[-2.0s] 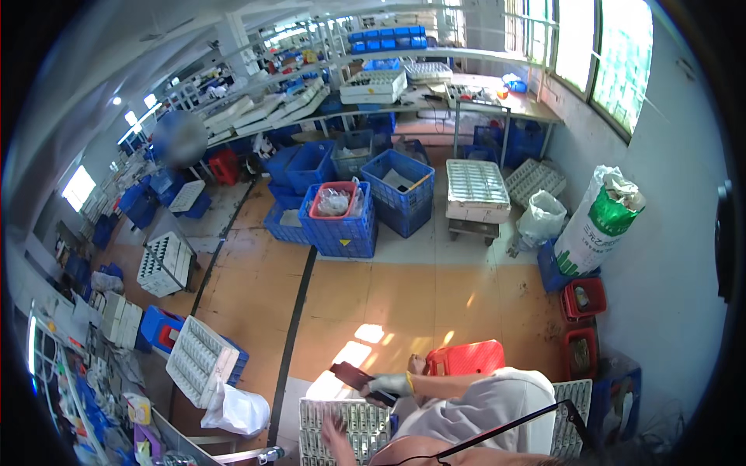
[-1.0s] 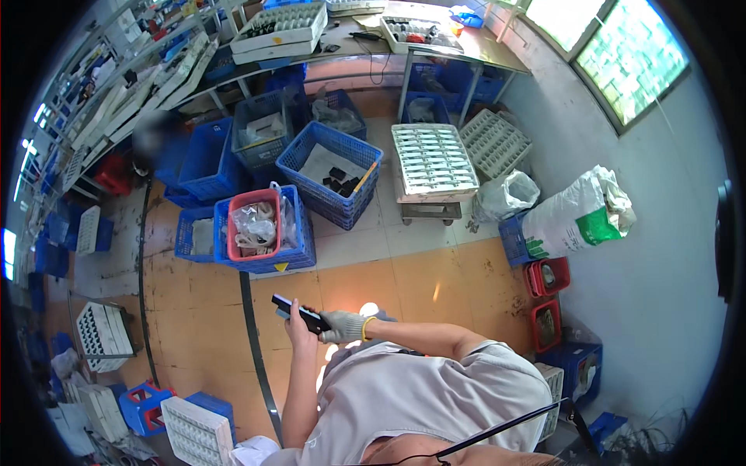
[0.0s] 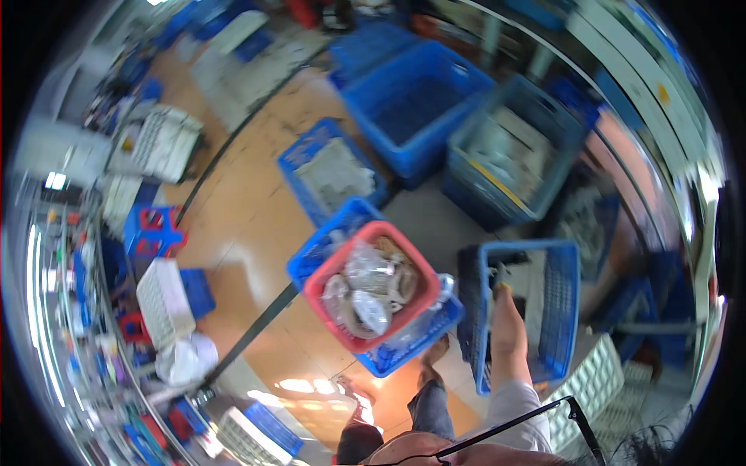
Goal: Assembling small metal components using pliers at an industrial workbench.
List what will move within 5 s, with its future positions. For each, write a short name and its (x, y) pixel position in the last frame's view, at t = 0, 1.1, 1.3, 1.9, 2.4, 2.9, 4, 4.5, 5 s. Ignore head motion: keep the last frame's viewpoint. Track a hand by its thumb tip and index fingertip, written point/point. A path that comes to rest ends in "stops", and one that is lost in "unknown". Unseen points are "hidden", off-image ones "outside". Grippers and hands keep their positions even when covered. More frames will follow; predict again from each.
round blue plastic basket: hidden (150, 437) (150, 437) (153, 438) (172, 460) outside outside outside outside
left hand: (317, 406)/(322, 408) outside outside outside outside outside outside outside outside
right hand: (515, 256)/(513, 260) (192, 414)/(196, 413) (170, 426)/(173, 426) (154, 423)/(156, 422) (170, 440)/(171, 436) outside outside outside outside

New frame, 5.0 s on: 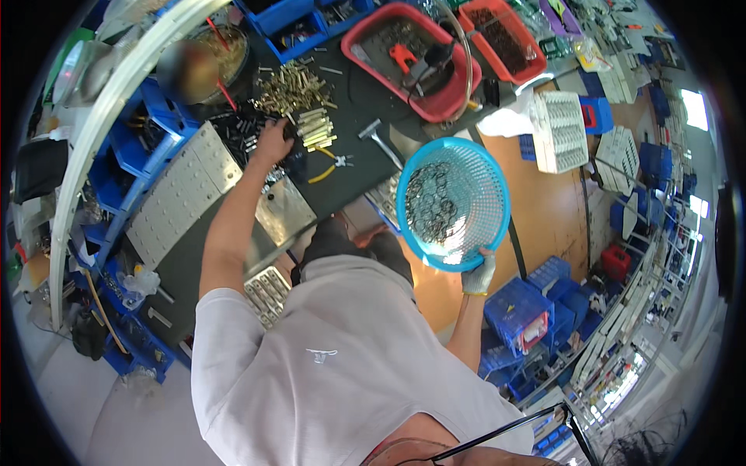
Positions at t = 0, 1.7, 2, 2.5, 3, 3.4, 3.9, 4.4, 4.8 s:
round blue plastic basket: (452, 204) (448, 225) (469, 220) (505, 172) (517, 172) (531, 198) (535, 116) (524, 45) (529, 48)
grey and black electric screwdriver: (425, 65) (425, 65) (425, 65) (425, 65) (438, 56) (435, 82) (458, 79) (428, 82) (441, 83)
left hand: (289, 141)/(285, 119) (362, 222)/(358, 221) (364, 233)/(362, 230) (335, 102)/(333, 97) (453, 64)/(434, 48) (462, 52)/(446, 44) (463, 18)/(456, 31) (403, 20)/(404, 36) (435, 27)/(437, 41)
right hand: (482, 249)/(481, 241) (462, 257)/(460, 249) (479, 255)/(476, 245) (510, 219)/(509, 212) (519, 220)/(517, 215) (528, 239)/(525, 239) (532, 157)/(532, 155) (496, 71)/(498, 68) (420, 121)/(427, 92)

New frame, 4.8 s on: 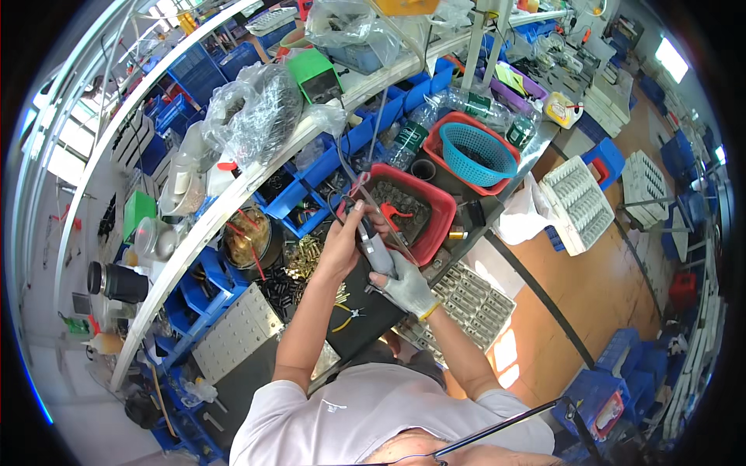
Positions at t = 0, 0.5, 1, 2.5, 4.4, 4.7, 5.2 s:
grey and black electric screwdriver: (374, 247) (405, 281) (411, 294) (444, 254) (545, 334) (410, 307) (367, 235)
left hand: (359, 203)/(372, 209) (393, 236)/(394, 224) (391, 245)/(403, 237) (404, 226)/(398, 236) (389, 272)/(390, 267) (341, 236)/(350, 232) (374, 222)/(381, 227)
right hand: (375, 278)/(381, 251) (400, 304)/(405, 287) (410, 297)/(401, 290) (442, 270)/(460, 254) (529, 355)/(518, 320) (391, 311)/(400, 297) (385, 239)/(386, 238)

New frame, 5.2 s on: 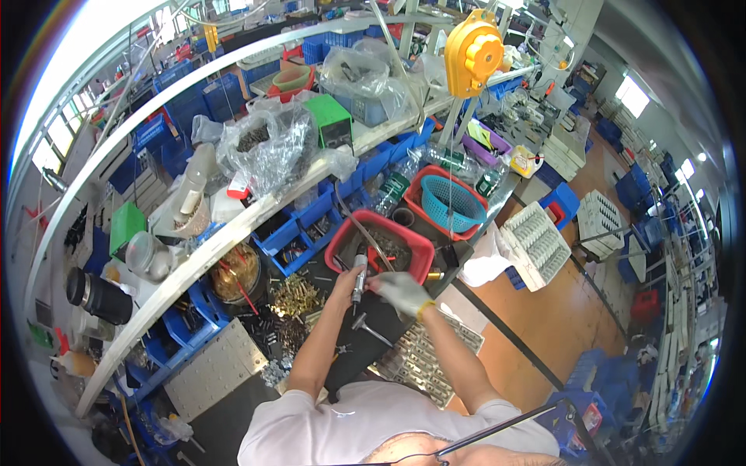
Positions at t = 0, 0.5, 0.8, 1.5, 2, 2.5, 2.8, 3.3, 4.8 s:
grey and black electric screwdriver: (359, 277) (420, 234) (423, 228) (350, 95) hidden hidden hidden hidden hidden
pinkish-red basket with metal tray: (380, 249) (380, 249) (380, 249) (380, 249) (380, 249) (380, 249) (380, 249) (387, 252) (462, 315)
red air blow gun with hose: (377, 256) (377, 256) (377, 256) (377, 256) (377, 256) (377, 256) (377, 256) (377, 256) (463, 250)
left hand: (368, 265)/(372, 270) (398, 227)/(412, 232) (419, 236)/(415, 229) (337, 341)/(343, 340) (316, 358)/(322, 357) (315, 371)/(320, 370) (344, 403)/(349, 402) (333, 406)/(336, 405) (393, 250)/(418, 237)
right hand: (386, 279)/(384, 279) (400, 249)/(403, 239) (415, 235)/(413, 234) (343, 100)/(351, 87) (367, 119)/(361, 114) (430, 235)/(433, 240) (413, 274)/(426, 272) (413, 276)/(412, 279) (460, 355)/(456, 356)

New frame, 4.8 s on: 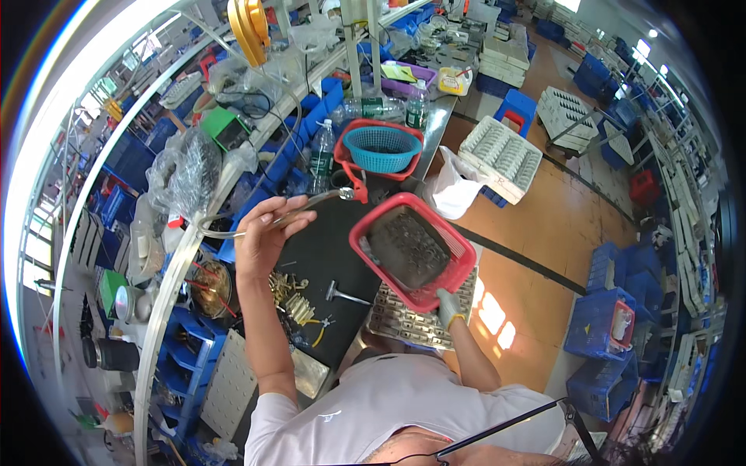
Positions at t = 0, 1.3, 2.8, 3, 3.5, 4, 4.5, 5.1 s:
round blue plastic basket: (381, 148) (381, 148) (381, 148) (381, 148) (382, 139) (376, 122) (383, 133) (383, 140)
pinkish-red basket with metal tray: (411, 250) (449, 269) (460, 254) (465, 244) (468, 229) (434, 167) (383, 165) (378, 172)
orange-red basket of dark screws: (378, 150) (378, 150) (378, 150) (383, 150) (382, 150) (381, 135) (382, 143) (382, 152)
red air blow gun with hose: (356, 186) hidden (344, 176) stops
left hand: (271, 215)/(288, 194) (323, 94)/(323, 93) (376, 186)/(378, 185) (397, 180)/(395, 177) (385, 176)/(382, 174) (384, 164)/(384, 163) (395, 165)/(393, 167) (391, 219)/(393, 219)
right hand: (438, 290)/(436, 292) (467, 335)/(463, 331) (467, 309)/(466, 306) (471, 305)/(467, 305) (477, 285)/(473, 285) (459, 197)/(457, 202) (430, 176)/(426, 177) (439, 297)/(439, 298)

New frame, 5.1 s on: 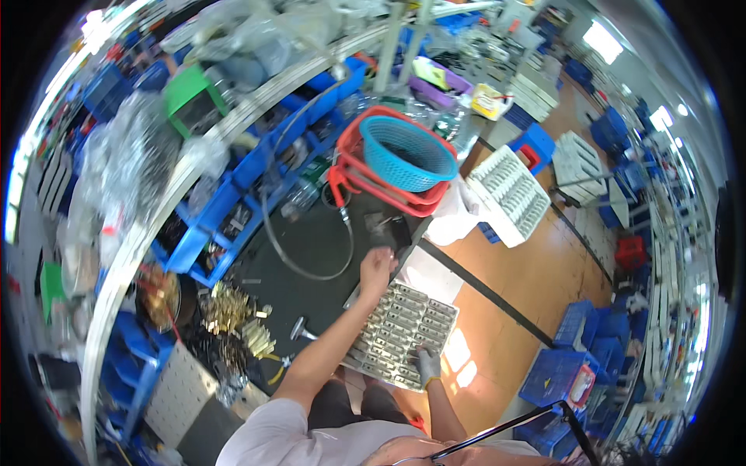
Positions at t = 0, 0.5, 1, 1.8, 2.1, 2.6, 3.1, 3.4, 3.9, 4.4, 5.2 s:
red plastic stool: (416, 422) (416, 422) (381, 462) (395, 435) (336, 434) (314, 447) outside outside stops
left hand: (391, 255)/(392, 253) (321, 436)/(320, 432) (375, 445)/(380, 444) (371, 425)/(378, 424) (296, 393)/(301, 393) (276, 401)/(276, 399) (290, 440)/(291, 436) outside outside outside outside
right hand: (418, 347)/(416, 344) (349, 350)/(350, 343) (295, 355)/(297, 346) (309, 341)/(316, 321) (302, 358)/(309, 349) (265, 365)/(276, 362) outside/(189, 441) (206, 405)/(188, 370) (283, 355)/(284, 339) (291, 369)/(288, 355) (285, 355)/(282, 350)

